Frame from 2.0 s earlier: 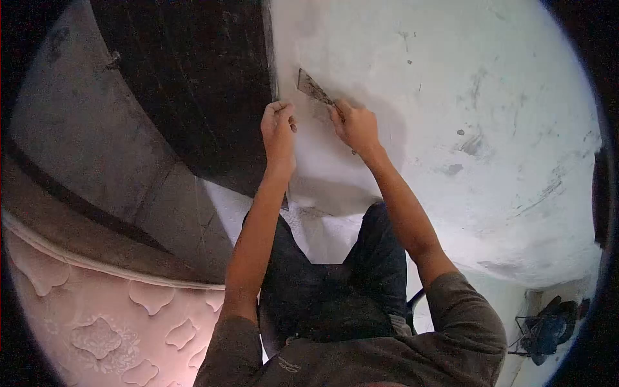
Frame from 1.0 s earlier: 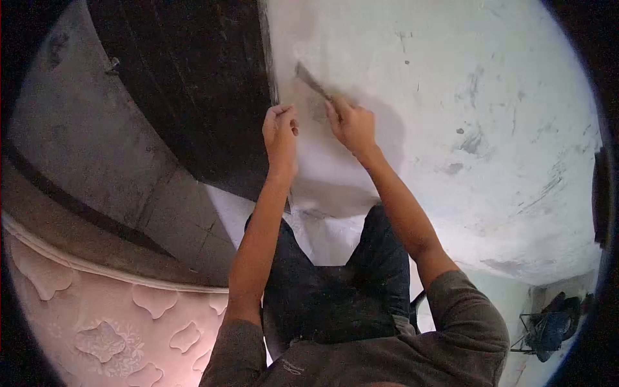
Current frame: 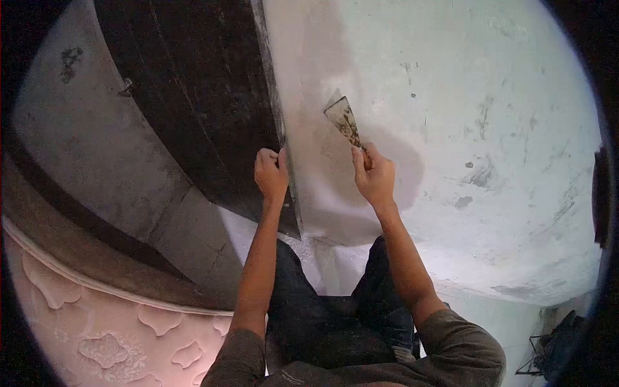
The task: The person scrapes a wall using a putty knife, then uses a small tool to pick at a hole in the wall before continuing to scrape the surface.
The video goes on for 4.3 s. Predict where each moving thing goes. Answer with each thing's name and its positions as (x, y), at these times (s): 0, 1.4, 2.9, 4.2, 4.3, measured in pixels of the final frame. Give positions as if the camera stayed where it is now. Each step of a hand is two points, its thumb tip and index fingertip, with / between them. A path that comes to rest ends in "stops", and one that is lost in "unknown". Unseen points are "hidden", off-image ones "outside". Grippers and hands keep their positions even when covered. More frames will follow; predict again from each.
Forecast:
metal putty knife: (348, 130) (350, 132) (351, 131) (326, 136) (307, 137)
dark wooden door: (213, 104) (187, 94) (165, 94) (146, 100) (168, 145)
left hand: (285, 150)/(276, 156) (270, 146)/(249, 129) (247, 143)/(223, 128) (225, 145)/(204, 134) (239, 153)/(221, 141)
right hand: (355, 150)/(361, 153) (359, 151)/(364, 156) (361, 153)/(368, 161) (336, 156)/(344, 155) (322, 155)/(331, 154)

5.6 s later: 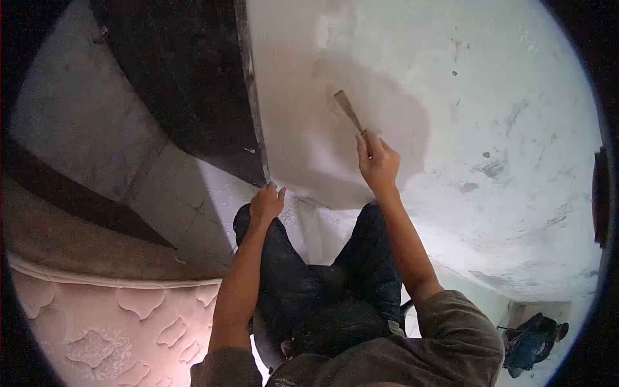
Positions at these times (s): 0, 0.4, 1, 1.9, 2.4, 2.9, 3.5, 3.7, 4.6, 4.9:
metal putty knife: (353, 116) (350, 117) (349, 120) (361, 116) (353, 126) (359, 119) (354, 129) (354, 127) (368, 108) (354, 106)
left hand: (284, 189)/(273, 189) (284, 189)/(273, 189) (286, 189)/(275, 189) (307, 187)/(300, 188) (318, 194)/(313, 197) (320, 192)/(315, 194) (323, 193)/(319, 195) stops
right hand: (360, 137)/(365, 136) (358, 140)/(363, 136) (365, 139)/(368, 132) (375, 142)/(378, 131) (372, 148)/(373, 137) (372, 144)/(375, 135) (372, 148)/(373, 140) (371, 149)/(372, 140) (379, 132)/(380, 125) (365, 132)/(368, 125)

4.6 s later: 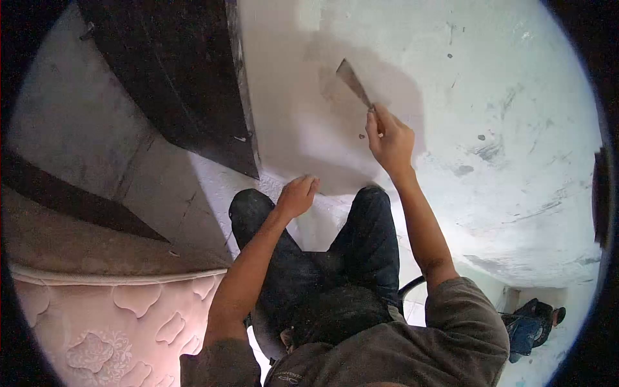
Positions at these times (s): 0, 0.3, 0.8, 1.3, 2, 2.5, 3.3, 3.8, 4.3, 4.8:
metal putty knife: (359, 91) (344, 89) (349, 90) (341, 96) (340, 102) (339, 97) (343, 88) (332, 89) stops
right hand: (370, 115)/(372, 108) (356, 116)/(358, 108) (357, 116)/(360, 108) (350, 121)/(353, 112) (350, 126)/(355, 116) (348, 121)/(352, 112) (351, 114)/(355, 104) (342, 113)/(346, 104) (343, 115)/(347, 108) (348, 118)/(352, 115)

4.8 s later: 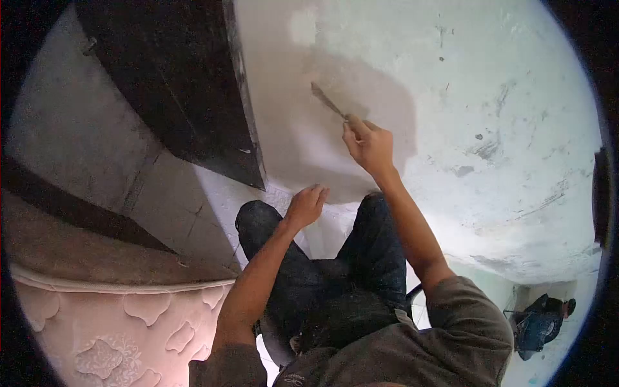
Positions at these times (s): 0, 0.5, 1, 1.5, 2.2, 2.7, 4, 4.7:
metal putty knife: (330, 104) (324, 103) (334, 110) (339, 101) (332, 111) (322, 171) (353, 94) (349, 98)
left hand: (327, 190)/(322, 192) (326, 190)/(322, 190) (327, 191)/(323, 191) (326, 190)/(322, 192) (327, 188)/(324, 191) (308, 167)/(316, 177) (308, 172)/(309, 179) (313, 173)/(315, 179)
right hand: (346, 128)/(349, 124) (345, 124)/(348, 115) (353, 123)/(354, 114) (355, 123)/(357, 112) (350, 126)/(352, 120) (335, 184)/(333, 193) (353, 118)/(358, 107) (355, 124)/(359, 114)

